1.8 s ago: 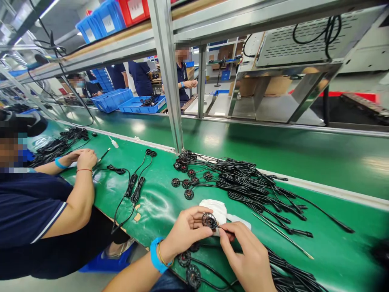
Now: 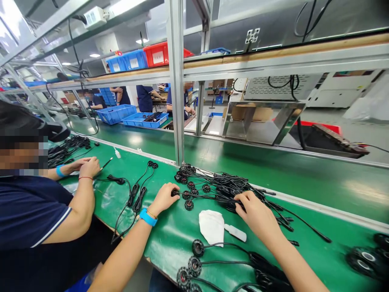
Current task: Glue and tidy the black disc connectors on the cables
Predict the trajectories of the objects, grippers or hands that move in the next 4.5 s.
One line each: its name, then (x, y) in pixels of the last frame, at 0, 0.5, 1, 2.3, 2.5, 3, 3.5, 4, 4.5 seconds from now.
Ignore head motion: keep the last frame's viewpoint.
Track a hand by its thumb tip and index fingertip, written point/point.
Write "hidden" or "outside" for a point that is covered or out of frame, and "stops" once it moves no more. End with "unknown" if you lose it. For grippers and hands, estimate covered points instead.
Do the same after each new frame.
black disc connector with cable: (175, 193) (180, 187) (212, 219) (211, 224) stops
left hand: (178, 195)/(180, 189) (184, 193)/(185, 184) (215, 230)/(218, 216) (211, 212)/(219, 223) (209, 212)/(218, 224) (215, 229)/(220, 218) (210, 215)/(218, 222) (210, 214)/(218, 220) (210, 211)/(218, 223)
right hand: (238, 201)/(236, 200) (270, 225)/(271, 215) (279, 274)/(280, 257) (232, 237)/(224, 229) (230, 236)/(225, 231) (228, 236)/(229, 243) (230, 238)/(220, 227) (227, 237)/(217, 227) (229, 235)/(216, 227)

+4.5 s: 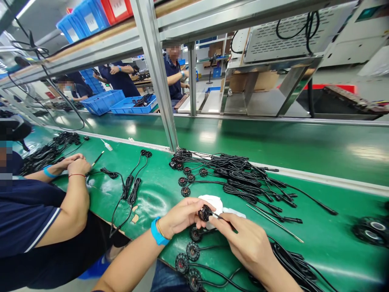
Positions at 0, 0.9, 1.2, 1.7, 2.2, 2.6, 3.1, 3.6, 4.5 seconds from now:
black disc connector with cable: (205, 213) (206, 210) (207, 211) (210, 212) stops
left hand: (205, 201)/(215, 210) (210, 207)/(214, 205) (210, 205)/(216, 204) (215, 214)/(220, 205) (208, 220)/(219, 209) (210, 221)/(221, 211) (213, 212)/(219, 205) (214, 215)/(222, 205) (214, 212)/(220, 207)
right hand: (226, 224)/(212, 217) (221, 224)/(220, 226) (222, 224)/(221, 230) (222, 224)/(222, 230) (222, 224)/(221, 231) (222, 224)/(222, 231) (221, 222)/(221, 223) stops

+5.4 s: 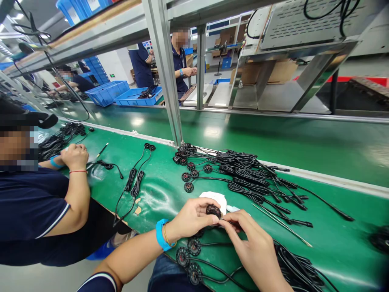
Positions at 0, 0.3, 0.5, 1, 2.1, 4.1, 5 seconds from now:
black disc connector with cable: (213, 213) (212, 214) (209, 220) (204, 217) (203, 211) (205, 215) (209, 216)
small white glue bottle: (235, 209) (235, 209) (239, 213) (251, 208) (256, 211) (232, 215) (232, 215)
left hand: (222, 221)/(223, 209) (218, 226)/(220, 212) (215, 232)/(217, 218) (211, 225)/(208, 212) (210, 214)/(205, 204) (219, 221)/(214, 209) (215, 227)/(214, 206)
right hand: (225, 221)/(224, 223) (229, 221)/(230, 222) (237, 214)/(238, 206) (243, 207)/(241, 203) (251, 209)/(248, 207) unknown

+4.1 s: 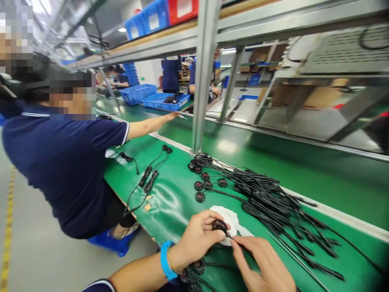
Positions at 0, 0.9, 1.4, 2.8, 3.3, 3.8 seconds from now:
long metal tweezers: (297, 260) (297, 260) (297, 260) (301, 266) (305, 259) (257, 264)
left hand: (234, 238)/(228, 224) (228, 243)/(229, 222) (225, 240)/(229, 225) (235, 245)/(232, 224) (220, 234)/(223, 219) (223, 234)/(225, 221)

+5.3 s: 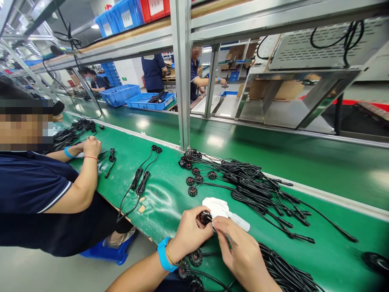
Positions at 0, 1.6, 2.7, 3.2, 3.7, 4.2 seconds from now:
black disc connector with cable: (205, 217) (207, 218) (214, 219) (214, 223) stops
long metal tweezers: (230, 239) (256, 221) stops
left hand: (212, 226)/(214, 215) (212, 229)/(215, 215) (217, 225)/(222, 217) (216, 227)/(223, 222) (217, 228)/(223, 221) (214, 227)/(223, 224)
right hand: (222, 230)/(214, 225) (258, 224)/(258, 222) (226, 234)/(226, 236) (225, 235)/(224, 237) stops

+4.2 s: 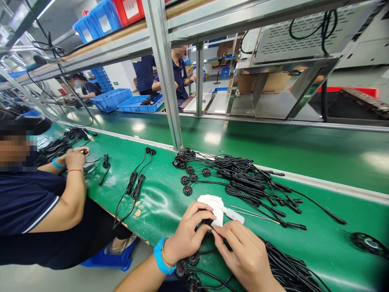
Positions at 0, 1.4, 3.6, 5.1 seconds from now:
black disc connector with cable: (207, 221) (198, 225) stops
black disc connector with cable: (187, 191) (187, 191) (210, 216) (213, 210)
left hand: (208, 225)/(216, 221) (181, 185)/(184, 179) (210, 233)/(220, 214) (210, 197)/(222, 207)
right hand: (218, 231)/(216, 233) (259, 202)/(257, 196) (253, 233)/(246, 212) (230, 227)/(225, 219)

